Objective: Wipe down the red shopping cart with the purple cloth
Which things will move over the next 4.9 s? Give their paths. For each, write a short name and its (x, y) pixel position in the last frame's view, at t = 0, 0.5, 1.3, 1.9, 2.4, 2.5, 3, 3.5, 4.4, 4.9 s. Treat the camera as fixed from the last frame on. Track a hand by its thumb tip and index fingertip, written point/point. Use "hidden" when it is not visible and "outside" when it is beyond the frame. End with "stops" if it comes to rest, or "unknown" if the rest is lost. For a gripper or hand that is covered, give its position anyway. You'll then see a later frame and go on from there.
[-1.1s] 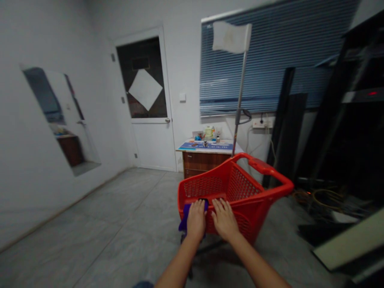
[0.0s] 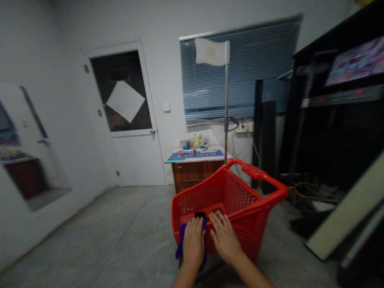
purple cloth: (188, 238) (186, 238) (188, 238) (198, 232) (201, 230) (200, 232) (200, 231) (205, 230) (197, 233) (198, 232)
left hand: (199, 232)/(203, 220) (197, 231)/(199, 219) (197, 232)/(200, 218) (208, 228)/(210, 215) (210, 226)/(212, 213) (208, 227)/(211, 214) (208, 225)/(211, 213) (213, 224)/(215, 212) (205, 226)/(209, 213) (205, 225)/(210, 213)
right hand: (212, 230)/(209, 215) (212, 230)/(209, 215) (212, 228)/(209, 214) (222, 223)/(219, 209) (221, 223)/(218, 209) (221, 223)/(218, 209) (220, 223)/(217, 209) (224, 222)/(221, 208) stops

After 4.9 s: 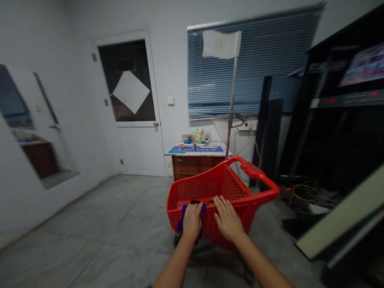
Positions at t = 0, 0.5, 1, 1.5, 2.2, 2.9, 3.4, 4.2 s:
purple cloth: (190, 219) (183, 219) (196, 217) (196, 217) (201, 219) (200, 220) (206, 218) (203, 219)
left hand: (197, 214)/(202, 203) (188, 217)/(196, 205) (202, 211)/(206, 200) (204, 210)/(208, 199) (208, 211)/(212, 200) (207, 210)/(212, 200) (213, 209)/(217, 198) (210, 210)/(215, 199)
right hand: (216, 213)/(214, 199) (228, 211)/(226, 197) (219, 208)/(218, 196) (217, 207)/(218, 196) (219, 209)/(218, 197) (220, 208)/(220, 194) (225, 207)/(226, 194) (223, 207)/(223, 194)

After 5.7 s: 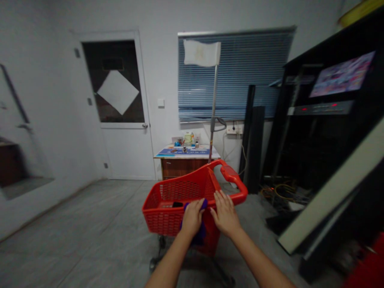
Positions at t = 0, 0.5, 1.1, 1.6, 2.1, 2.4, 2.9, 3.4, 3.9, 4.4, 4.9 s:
red shopping cart: (193, 205) (182, 205) (184, 205) (183, 204) (184, 204) (183, 204) (183, 204) (182, 204) stops
purple cloth: (194, 221) (178, 220) (182, 220) (185, 220) (186, 221) (194, 221) (192, 221) (189, 220) (187, 220) (196, 218) (197, 218)
left hand: (201, 210)/(205, 199) (183, 209)/(188, 199) (188, 209)/(193, 198) (190, 209)/(195, 198) (189, 210)/(195, 199) (198, 208)/(203, 196) (197, 208)/(202, 197) (195, 209)/(200, 197) (192, 209)/(197, 198) (203, 206)/(208, 195) (203, 205)/(210, 194)
right hand: (212, 207)/(214, 193) (204, 209)/(203, 195) (205, 208)/(204, 195) (206, 208)/(205, 193) (208, 207)/(208, 192) (213, 204)/(213, 192) (212, 204)/(212, 191) (209, 206)/(210, 192) (216, 204)/(216, 189) stops

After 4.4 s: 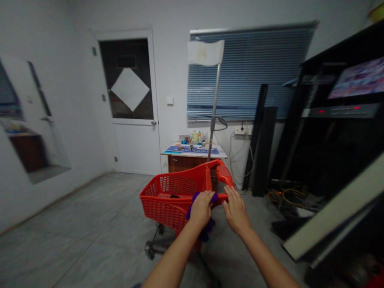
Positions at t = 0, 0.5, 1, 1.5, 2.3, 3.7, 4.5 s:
red shopping cart: (188, 199) (186, 198) (185, 198) (183, 198) (181, 195) (183, 191) (183, 191)
purple cloth: (202, 214) (203, 214) (204, 212) (199, 210) (190, 210) (181, 211) (182, 210)
left hand: (209, 203)/(215, 193) (209, 202)/(216, 192) (212, 201)/(219, 190) (205, 204)/(212, 192) (195, 199)/(201, 190) (187, 200)/(192, 191) (186, 203)/(193, 194)
right hand: (224, 201)/(224, 187) (223, 200)/(224, 185) (221, 200)/(221, 186) (216, 202)/(217, 187) (210, 199)/(210, 185) (200, 196)/(201, 182) (199, 197)/(199, 184)

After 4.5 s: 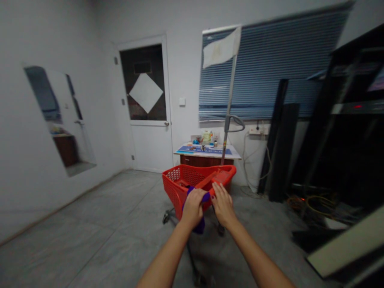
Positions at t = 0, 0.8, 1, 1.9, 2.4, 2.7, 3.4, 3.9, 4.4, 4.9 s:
red shopping cart: (197, 190) (202, 191) stops
purple cloth: (196, 208) (180, 206) (183, 206) (181, 202) (181, 202) (178, 202) (178, 201) (177, 201) (178, 201) (180, 199)
left hand: (200, 202)/(208, 193) (191, 197)/(197, 189) (189, 197)/(195, 189) (192, 197)/(198, 186) (194, 196)/(198, 186) (187, 197)/(192, 186) (190, 195)/(194, 184) (186, 195)/(190, 185) (189, 194)/(193, 185) (190, 195)/(196, 185)
right hand: (214, 196)/(213, 184) (208, 196)/(205, 185) (210, 196)/(206, 184) (204, 197)/(204, 182) (204, 196)/(204, 182) (207, 195)/(206, 181) (203, 195)/(204, 181) (203, 194)/(204, 181) (204, 195)/(204, 181) (207, 194)/(207, 181)

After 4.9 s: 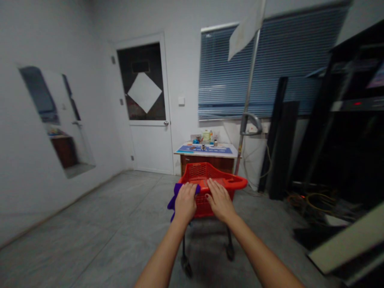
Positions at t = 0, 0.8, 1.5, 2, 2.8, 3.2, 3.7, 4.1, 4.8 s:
purple cloth: (181, 200) (179, 200) (183, 200) (180, 201) (191, 200) (188, 202) (183, 201) stops
left hand: (191, 196)/(197, 185) (191, 193)/(195, 183) (195, 192)/(197, 183) (191, 192)/(194, 183) (205, 191)/(209, 183) (201, 190)/(204, 182) (195, 189)/(198, 182) (194, 189)/(197, 182) (197, 187)/(200, 181)
right hand: (208, 194)/(208, 181) (212, 194)/(212, 182) (208, 195)/(209, 183) (211, 194)/(208, 183) (218, 195)/(216, 182) (217, 195)/(215, 183) (213, 196)/(213, 182) (217, 199)/(214, 185) (223, 199)/(220, 186)

